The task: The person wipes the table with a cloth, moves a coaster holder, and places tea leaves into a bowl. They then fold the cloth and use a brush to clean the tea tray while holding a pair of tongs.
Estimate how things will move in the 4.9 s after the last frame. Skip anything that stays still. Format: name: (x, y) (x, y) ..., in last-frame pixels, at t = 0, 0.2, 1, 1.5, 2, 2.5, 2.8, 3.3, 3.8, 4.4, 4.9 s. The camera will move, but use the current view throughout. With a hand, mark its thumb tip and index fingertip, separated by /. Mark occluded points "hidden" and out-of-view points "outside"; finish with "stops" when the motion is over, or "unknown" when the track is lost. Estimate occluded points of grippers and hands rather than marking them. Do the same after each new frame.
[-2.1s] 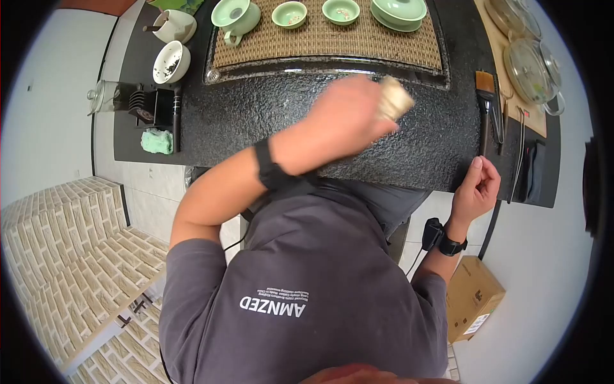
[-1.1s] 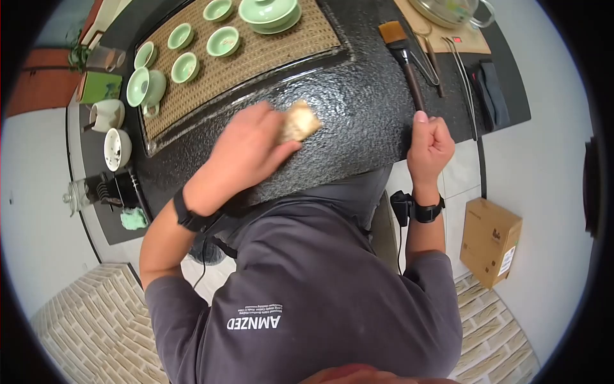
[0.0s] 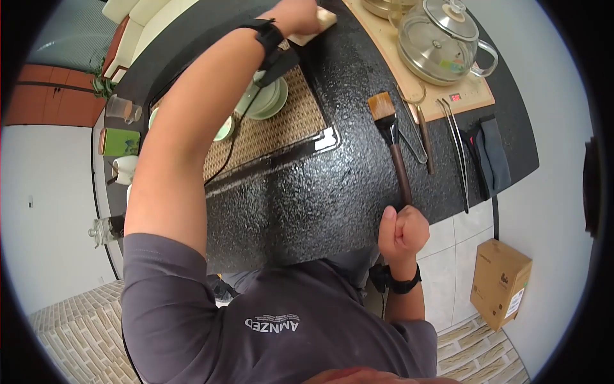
beige rectangular sponge: (315, 25) (296, 9) (170, 62) (226, 26) (150, 91) (146, 106) (147, 118) (146, 141) (152, 173) (160, 202) (166, 226)
left hand: (313, 25)/(303, 20) (300, 8)/(286, 7) (175, 64)/(163, 66) (230, 30)/(219, 27) (153, 91)/(146, 93) (146, 113)/(138, 114) (147, 127)/(140, 130) (145, 150)/(140, 155) (148, 169)/(142, 175) (153, 208)/(156, 209) (163, 229)/(157, 233)

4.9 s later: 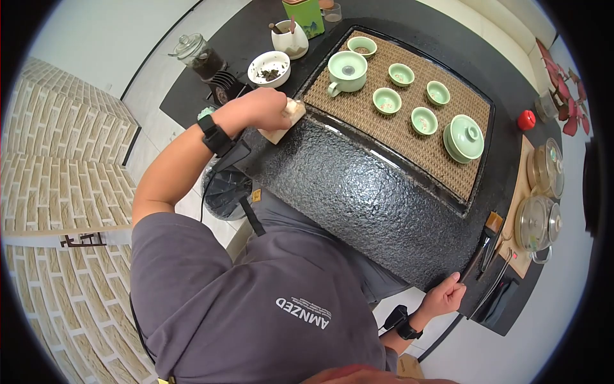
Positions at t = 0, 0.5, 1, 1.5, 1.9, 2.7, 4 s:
beige rectangular sponge: (285, 119) (246, 39) (257, 45) (252, 46) stops
left hand: (285, 119)/(269, 114) (243, 45)/(235, 39) (242, 47)/(251, 33) (234, 52)/(246, 36) (232, 66)/(234, 63) (238, 73)/(236, 73) (277, 84)/(271, 49)

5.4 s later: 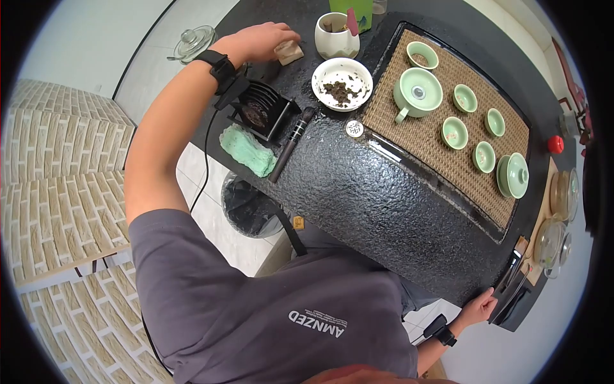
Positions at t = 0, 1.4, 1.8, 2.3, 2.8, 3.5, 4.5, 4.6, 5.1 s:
beige rectangular sponge: (289, 51) (284, 49) (286, 49) (286, 43) (270, 51) stops
black coaster holder with coasters: (263, 110) (270, 129) (264, 125) (264, 125) (264, 125) (271, 127) (186, 106) (188, 101) (187, 96)
left hand: (272, 51)/(297, 38) (252, 142)/(282, 99) (268, 49)/(290, 36) (276, 52)/(277, 37) (259, 52)/(255, 34) (241, 144)/(280, 103) (185, 113)/(174, 89) (187, 108)/(174, 87) (196, 122)/(193, 101)

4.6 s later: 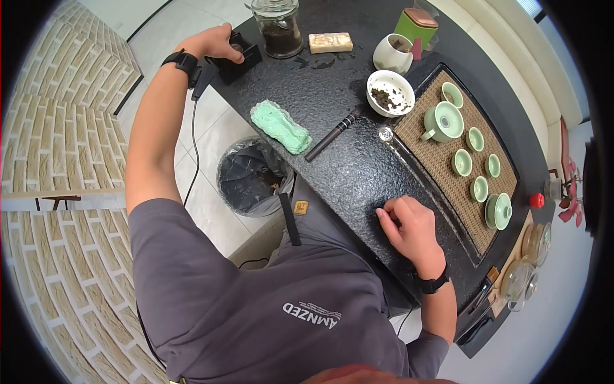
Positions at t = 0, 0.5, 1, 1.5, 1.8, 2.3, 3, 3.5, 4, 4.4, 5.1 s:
mint green cloth: (281, 127) (281, 127) (284, 134) (294, 57) (330, 71) (345, 44) (338, 56) (338, 71) (360, 133) (365, 140) (350, 91)
dark round tea brush with silver rings: (333, 135) (333, 135) (347, 137) (370, 186) (442, 249) (456, 273) (455, 268) (453, 274) (450, 288) stops
left hand: (236, 59)/(229, 36) (253, 73)/(259, 52) (272, 130)/(288, 123) (290, 65)/(285, 60) (322, 71)/(320, 66) (335, 48)/(333, 42) (325, 60)/(336, 53) (330, 79)/(336, 67) (373, 137)/(369, 121) (379, 141)/(373, 124) (356, 109)/(356, 89)
right hand: (383, 210)/(391, 211) (349, 167)/(342, 154) (334, 172)/(329, 166) (382, 224)/(377, 211) (440, 265)/(451, 254) (469, 287)/(478, 278) (469, 284)/(478, 272) (467, 290)/(476, 278) (462, 302)/(472, 292) stops

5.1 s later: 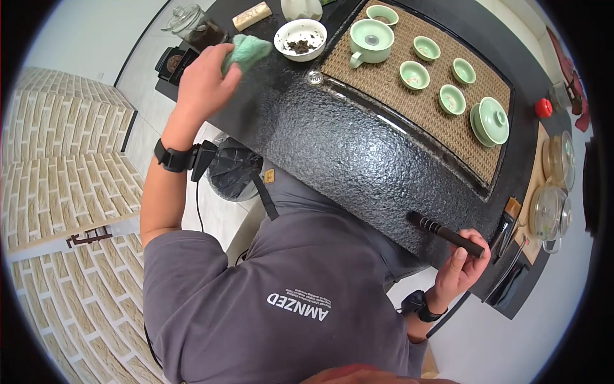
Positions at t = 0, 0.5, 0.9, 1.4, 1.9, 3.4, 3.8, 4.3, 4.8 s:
white bowl with tea leaves: (300, 39) (300, 39) (300, 39) (303, 38) (282, 35) stops
black coaster holder with coasters: (176, 64) (176, 64) (176, 64) (176, 64) (176, 64) (176, 64) (176, 63) (160, 76) (257, 88)
mint green cloth: (244, 54) (254, 92) (244, 84) (230, 86) (218, 89) stops
dark round tea brush with silver rings: (446, 234) (439, 229) (437, 222) (428, 201) (424, 196) (410, 197) (405, 190) (413, 202) (408, 195)
left hand: (240, 65)/(238, 50) (252, 94)/(252, 81) (241, 100)/(238, 86) (303, 54)/(277, 14) (285, 49)/(261, 9) (153, 44)/(143, 43) (179, 66)/(158, 65) (160, 85)/(137, 74) (244, 110)/(240, 55)
right hand: (461, 250)/(474, 235) (456, 244)/(470, 229) (458, 237)/(470, 220) (461, 215)/(465, 201) (459, 215)/(462, 204) (446, 208)/(450, 199) (441, 202)/(447, 193) (447, 213)/(450, 204) (445, 208)/(450, 198)

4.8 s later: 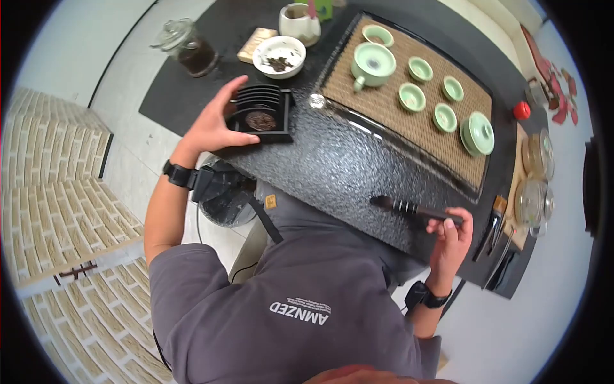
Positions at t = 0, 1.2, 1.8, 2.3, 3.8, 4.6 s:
black coaster holder with coasters: (261, 113) (223, 84) (231, 86) stops
dark round tea brush with silver rings: (417, 210) (332, 146) (295, 129) (274, 118) (266, 113) (266, 113)
dark grey folded towel: (502, 270) (502, 270) (502, 270) (502, 270) (491, 220) (321, 197)
left hand: (253, 139)/(244, 78) (194, 109)/(200, 75) (244, 125)/(252, 129) (272, 131)/(263, 126) (281, 137)/(273, 129) (303, 202)/(306, 190)
right hand: (449, 218)/(452, 208) (320, 198)/(328, 196) (277, 176)/(283, 174) (347, 216)/(353, 208) (496, 231)/(499, 221) (346, 210)/(347, 189)

